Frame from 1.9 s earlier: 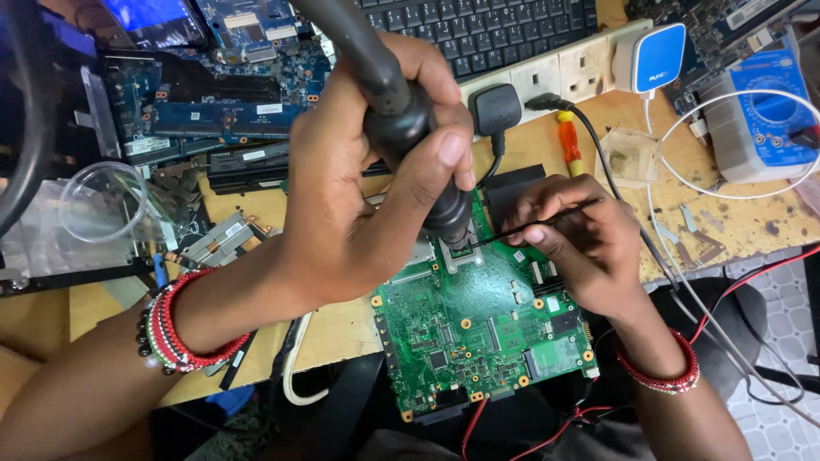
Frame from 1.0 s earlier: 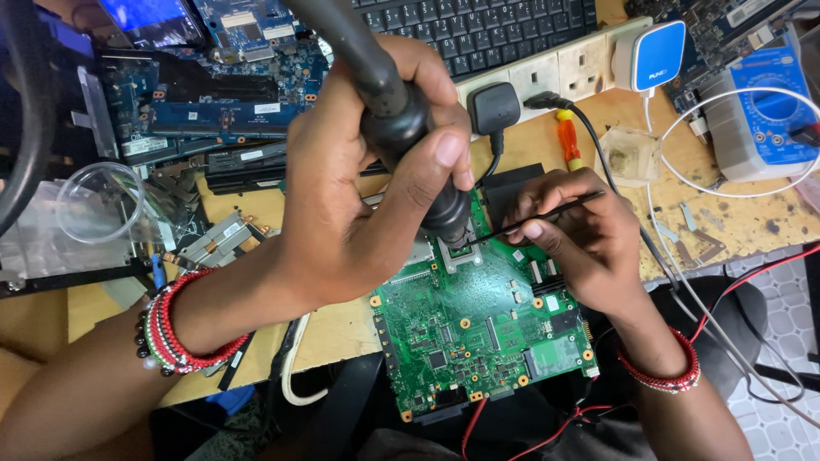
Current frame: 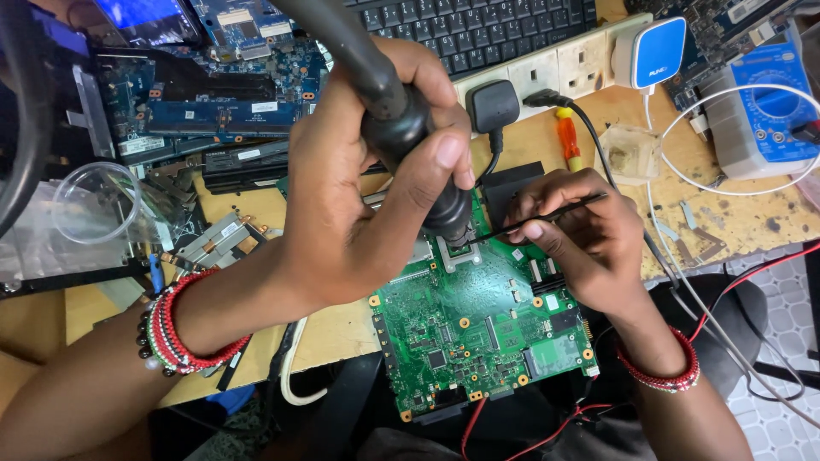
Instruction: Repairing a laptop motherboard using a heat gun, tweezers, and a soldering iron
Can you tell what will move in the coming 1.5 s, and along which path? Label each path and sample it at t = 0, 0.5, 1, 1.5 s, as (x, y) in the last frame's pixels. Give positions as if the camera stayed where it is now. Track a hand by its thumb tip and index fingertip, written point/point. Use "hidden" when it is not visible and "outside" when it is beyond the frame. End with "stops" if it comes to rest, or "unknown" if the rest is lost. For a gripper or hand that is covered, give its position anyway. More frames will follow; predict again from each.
black heat gun with hose: (410, 147) (417, 155) (413, 153) (402, 162)
black tweezers: (536, 219) (536, 221) (537, 222) (590, 213)
right hand: (525, 226)/(545, 214) (526, 227)/(545, 216) (527, 227)/(545, 216) (567, 223)/(590, 211)

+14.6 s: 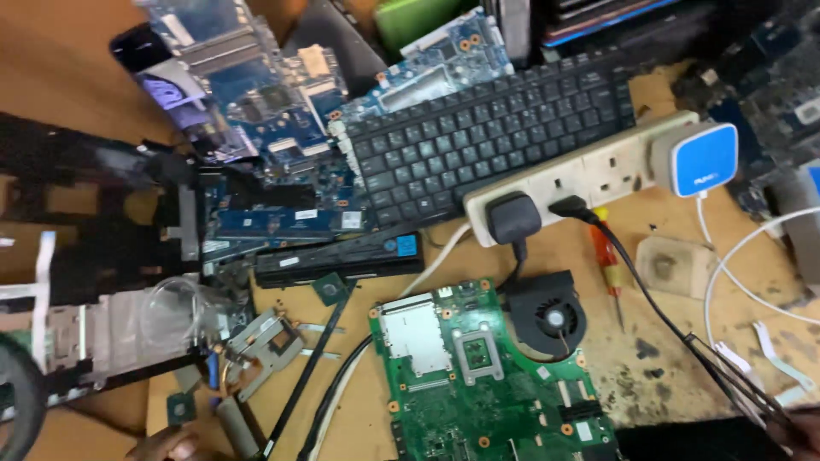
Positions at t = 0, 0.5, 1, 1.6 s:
black tweezers: hidden (713, 377) (671, 400) (660, 400)

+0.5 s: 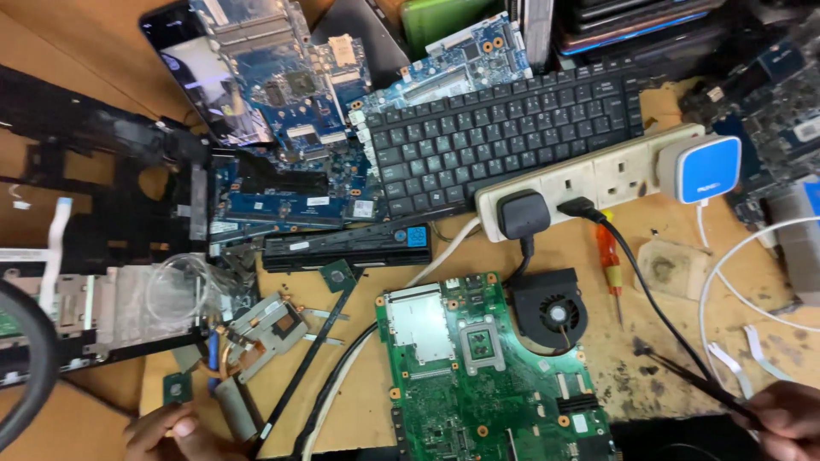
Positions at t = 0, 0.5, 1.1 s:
black tweezers: (702, 384) (671, 399) (664, 397)
right hand: (769, 424)/(751, 402) (724, 439)/(747, 459) (698, 408)/(708, 437)

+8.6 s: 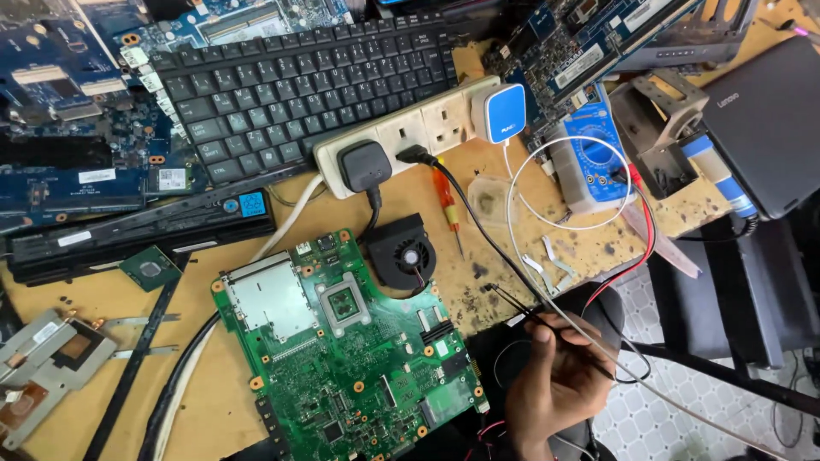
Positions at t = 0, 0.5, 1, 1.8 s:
black tweezers: (543, 325) (543, 327) (546, 344) (497, 314)
right hand: (547, 328)/(567, 341) (548, 335)/(568, 342) (540, 341)/(563, 355) (505, 330)/(521, 339)

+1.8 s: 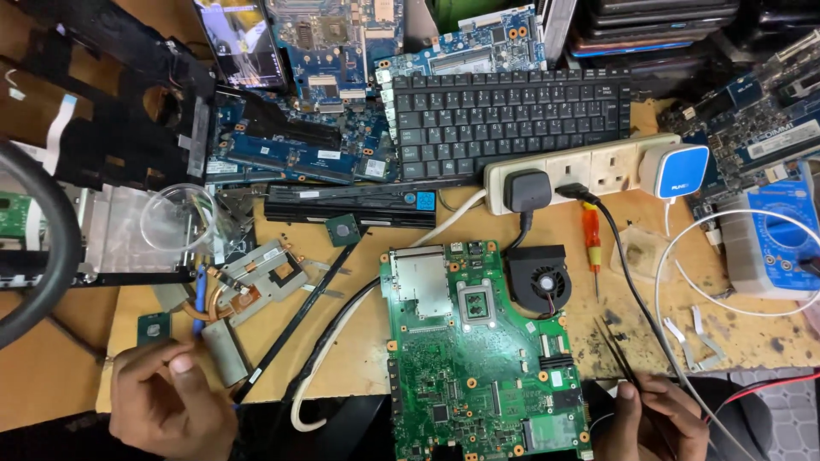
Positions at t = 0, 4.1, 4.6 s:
black tweezers: (624, 365) outside outside
left hand: (175, 353)/(185, 346) (143, 427)/(175, 391) (145, 432)/(174, 396)

